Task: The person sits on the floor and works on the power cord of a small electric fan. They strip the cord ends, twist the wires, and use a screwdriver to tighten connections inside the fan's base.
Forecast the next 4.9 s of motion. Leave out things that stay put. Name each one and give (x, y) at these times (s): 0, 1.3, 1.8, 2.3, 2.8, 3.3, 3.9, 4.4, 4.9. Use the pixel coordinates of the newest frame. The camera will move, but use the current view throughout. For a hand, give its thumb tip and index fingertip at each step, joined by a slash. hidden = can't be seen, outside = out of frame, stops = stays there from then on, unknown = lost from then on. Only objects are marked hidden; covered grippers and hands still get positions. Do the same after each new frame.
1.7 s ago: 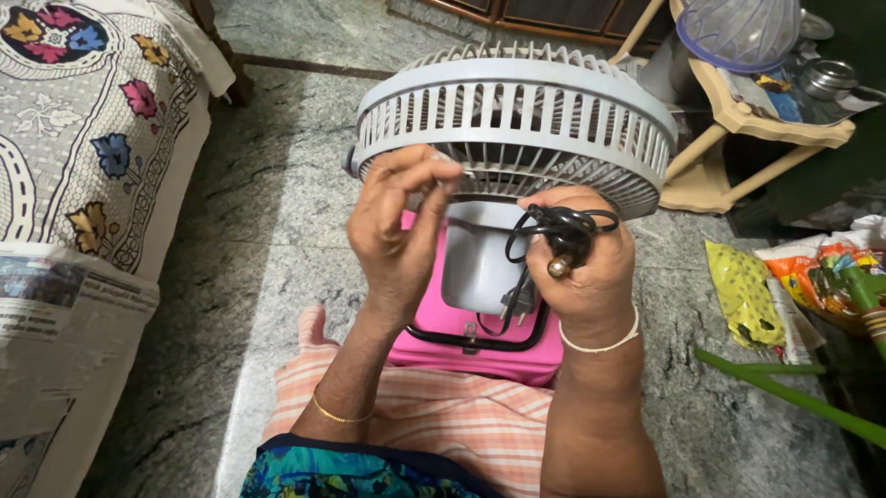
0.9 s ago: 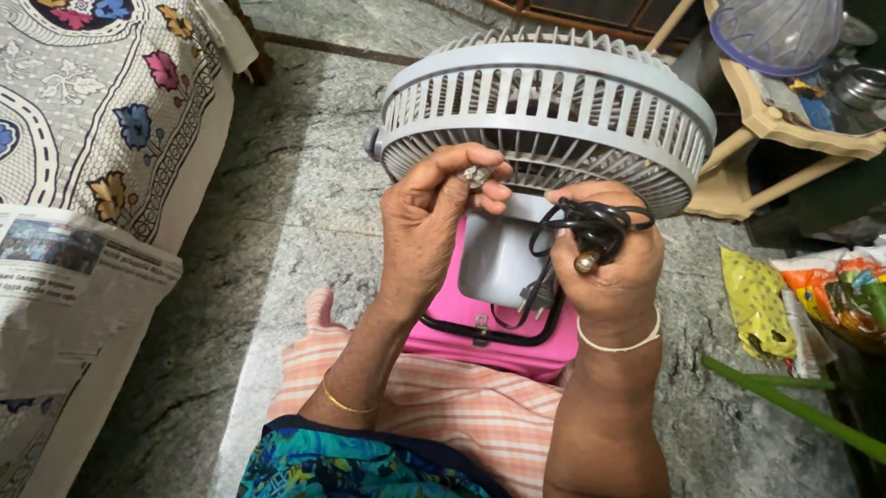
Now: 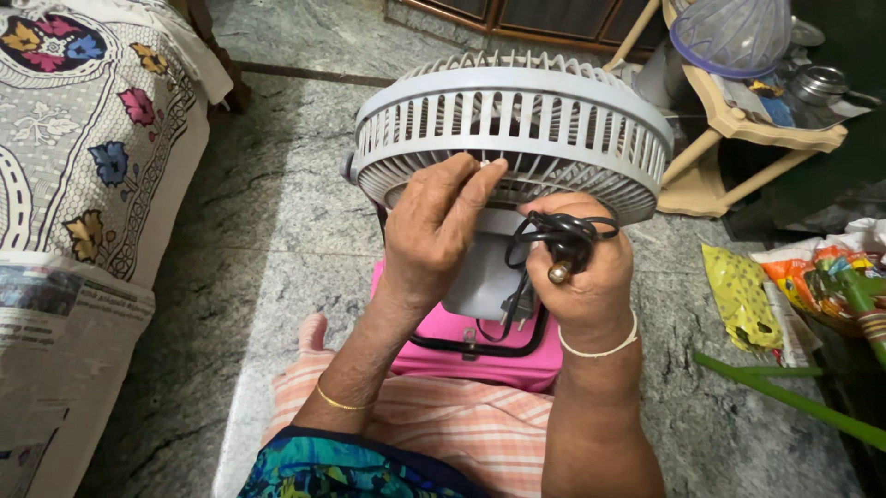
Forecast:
coiled black power cord: (562, 237) (569, 233) (567, 233) (568, 235) (569, 239) (567, 234) (579, 232) (592, 264) (580, 249)
amber-handled screwdriver: (559, 273) (564, 267) (561, 266) (564, 269) (566, 275) (566, 268) (578, 265) (608, 297) (613, 281)
small white cloth wad: (486, 163) (388, 198) (403, 210) (417, 221) (429, 232) (440, 240) (445, 239) (433, 237) (542, 334)
left hand: (474, 195)/(490, 160) (387, 201)/(379, 192) (466, 209)/(466, 192) (446, 211)/(446, 198) (429, 233)/(425, 225) (445, 247)/(437, 228) (451, 246)/(442, 227) (435, 239)/(435, 229) (532, 341)/(539, 324)
right hand: (537, 239)/(551, 219) (540, 236)/(556, 216) (534, 232)/(555, 212) (540, 236)/(556, 218) (542, 241)/(559, 222) (537, 238)/(557, 216) (548, 242)/(568, 216) (556, 264)/(584, 250) (557, 267)/(577, 226)

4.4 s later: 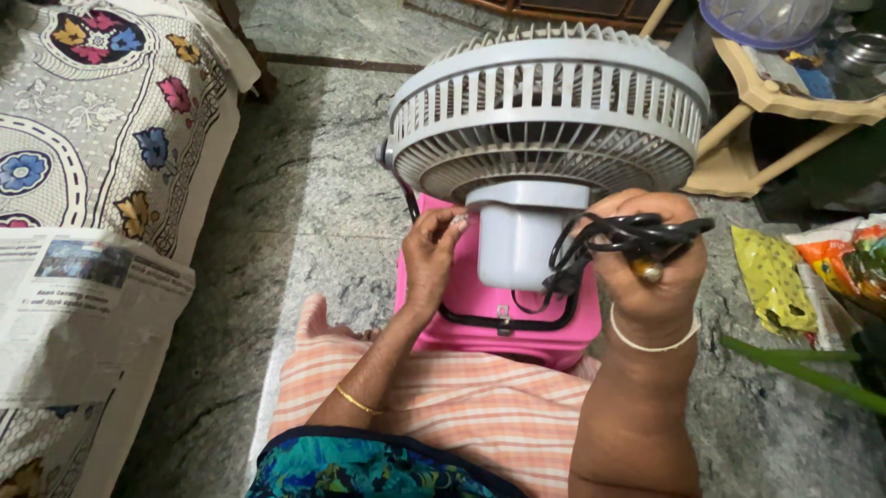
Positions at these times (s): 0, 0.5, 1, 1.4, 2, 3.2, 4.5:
coiled black power cord: (630, 237) (617, 222) (559, 247) (527, 240) (542, 195) (518, 208) (567, 230)
amber-handled screwdriver: (647, 270) (650, 255) hidden hidden hidden hidden (675, 295)
small white cloth wad: (461, 220) (579, 306) (592, 305) (557, 257) (575, 210) (525, 204) hidden
left hand: (463, 222)/(463, 213) (569, 314)/(576, 297) (585, 309)/(592, 295) (557, 266)/(555, 250) (574, 221)/(575, 212) (523, 212)/(521, 198) (605, 272)/(624, 254)
right hand: (592, 239)/(621, 223) (592, 242)/(612, 200) (544, 297)/(553, 211) (534, 275)/(541, 219) (554, 255)/(588, 179) (518, 262)/(538, 235) (593, 268)/(645, 236)

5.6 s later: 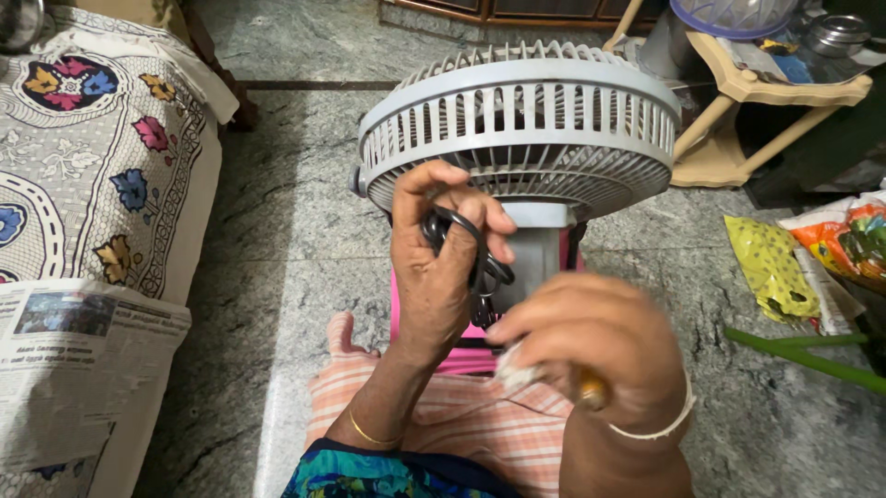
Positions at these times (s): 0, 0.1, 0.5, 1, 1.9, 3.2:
coiled black power cord: (460, 243) (459, 246) (482, 233) (520, 243) (426, 284) (427, 224)
amber-handled screwdriver: (591, 389) (539, 387) (547, 334) (603, 357) (547, 342) (565, 342)
small white cloth wad: (512, 371) (481, 372) (491, 321) (533, 328) (482, 346) (502, 324)
left hand: (470, 205)/(459, 177) (464, 199)/(462, 171) (510, 227)/(517, 191) (516, 250)/(535, 211) (393, 201)/(412, 191) (470, 208)/(431, 170)
right hand: (516, 378)/(520, 354) (480, 374)/(484, 349) (490, 316)/(503, 300) (536, 318)/(548, 312) (493, 341)/(483, 333) (505, 314)/(509, 303)

